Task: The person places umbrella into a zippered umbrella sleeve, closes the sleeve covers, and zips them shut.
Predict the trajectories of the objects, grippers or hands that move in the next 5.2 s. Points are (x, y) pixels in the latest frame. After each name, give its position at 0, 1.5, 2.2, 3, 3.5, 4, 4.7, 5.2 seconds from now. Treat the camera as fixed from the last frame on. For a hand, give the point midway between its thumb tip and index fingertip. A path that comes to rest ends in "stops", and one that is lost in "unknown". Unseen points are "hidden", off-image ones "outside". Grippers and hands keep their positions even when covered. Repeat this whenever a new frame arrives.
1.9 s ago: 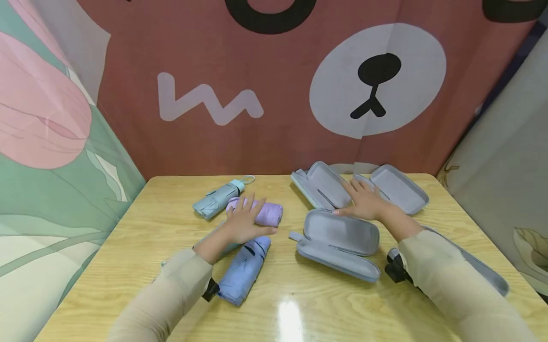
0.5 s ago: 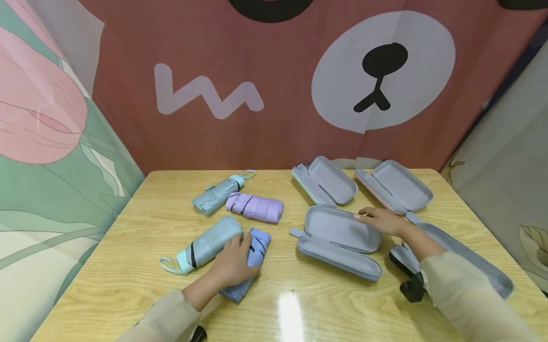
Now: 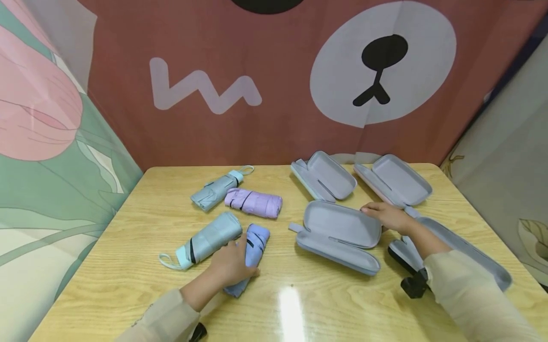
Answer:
periwinkle blue folded umbrella: (247, 260) (258, 249) (266, 242) (276, 235) (281, 233) (288, 235) (295, 238) (301, 242)
blue zippered umbrella case: (339, 238) (333, 238) (330, 239) (328, 240) (324, 241) (322, 241) (319, 242) (318, 243)
left hand: (254, 253) (259, 245) (270, 238) (277, 232) (283, 232) (288, 233) (295, 237) (300, 241)
right hand: (364, 208) (365, 214) (361, 214) (357, 212) (355, 212) (353, 211) (349, 212) (347, 212)

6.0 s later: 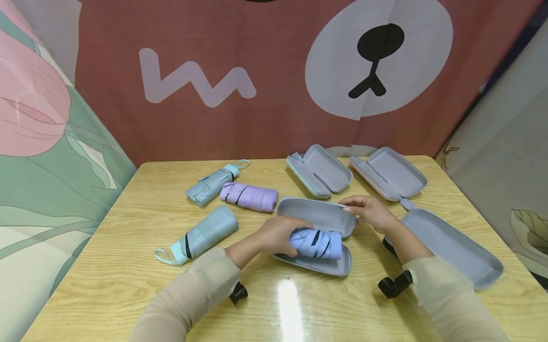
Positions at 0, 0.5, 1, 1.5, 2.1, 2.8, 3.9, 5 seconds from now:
left hand: (307, 242) (310, 247) (310, 250) (310, 251) (310, 253) (311, 253) (293, 232) (278, 214)

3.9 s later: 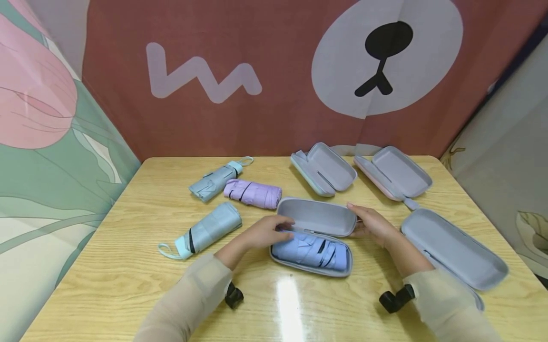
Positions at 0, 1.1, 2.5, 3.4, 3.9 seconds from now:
left hand: (297, 229) (282, 211) (283, 215) (287, 223) (286, 228)
right hand: (352, 206) (349, 210) (348, 220) (347, 230) (344, 231)

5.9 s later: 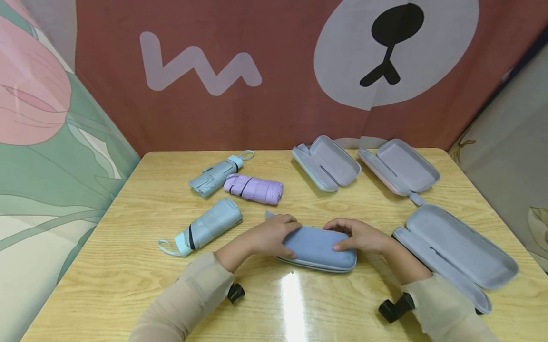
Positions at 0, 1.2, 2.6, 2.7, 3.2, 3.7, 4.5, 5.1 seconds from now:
blue zippered umbrella case: (316, 247) (316, 247) (315, 248) (316, 248) (311, 244) (303, 240) (296, 227) (295, 224)
right hand: (330, 239) (314, 225) (319, 229) (320, 228) (328, 226) (332, 222) (340, 224) (336, 230)

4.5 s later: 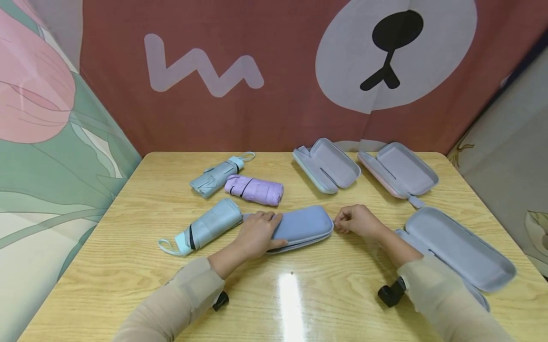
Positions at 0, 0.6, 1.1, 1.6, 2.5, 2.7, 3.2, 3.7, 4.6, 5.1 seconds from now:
blue zippered umbrella case: (295, 228) (295, 225) (295, 226) (299, 226) (302, 228) (303, 228) (303, 228) (303, 229) (304, 228) (308, 230)
left hand: (287, 229) (288, 225) (289, 228) (288, 234) (301, 245) (301, 245) (303, 245) (306, 245) (312, 242) (314, 247)
right hand: (339, 225) (336, 231) (334, 232) (336, 225) (331, 216) (332, 220) (330, 229) (329, 229) (328, 239) (334, 236)

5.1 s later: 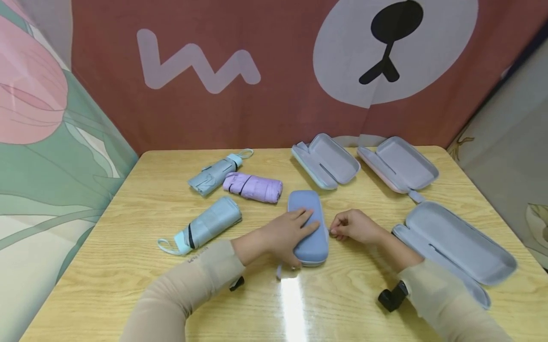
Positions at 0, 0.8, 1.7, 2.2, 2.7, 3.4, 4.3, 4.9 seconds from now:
blue zippered umbrella case: (307, 227) (308, 226) (311, 231) (308, 241) (296, 243) (289, 247) (285, 257) (284, 258)
left hand: (314, 244) (321, 243) (318, 235) (307, 241) (297, 243) (292, 248) (288, 261) (285, 256)
right hand: (334, 233) (344, 242) (351, 238) (344, 233) (341, 241) (337, 264) (325, 286) (324, 249)

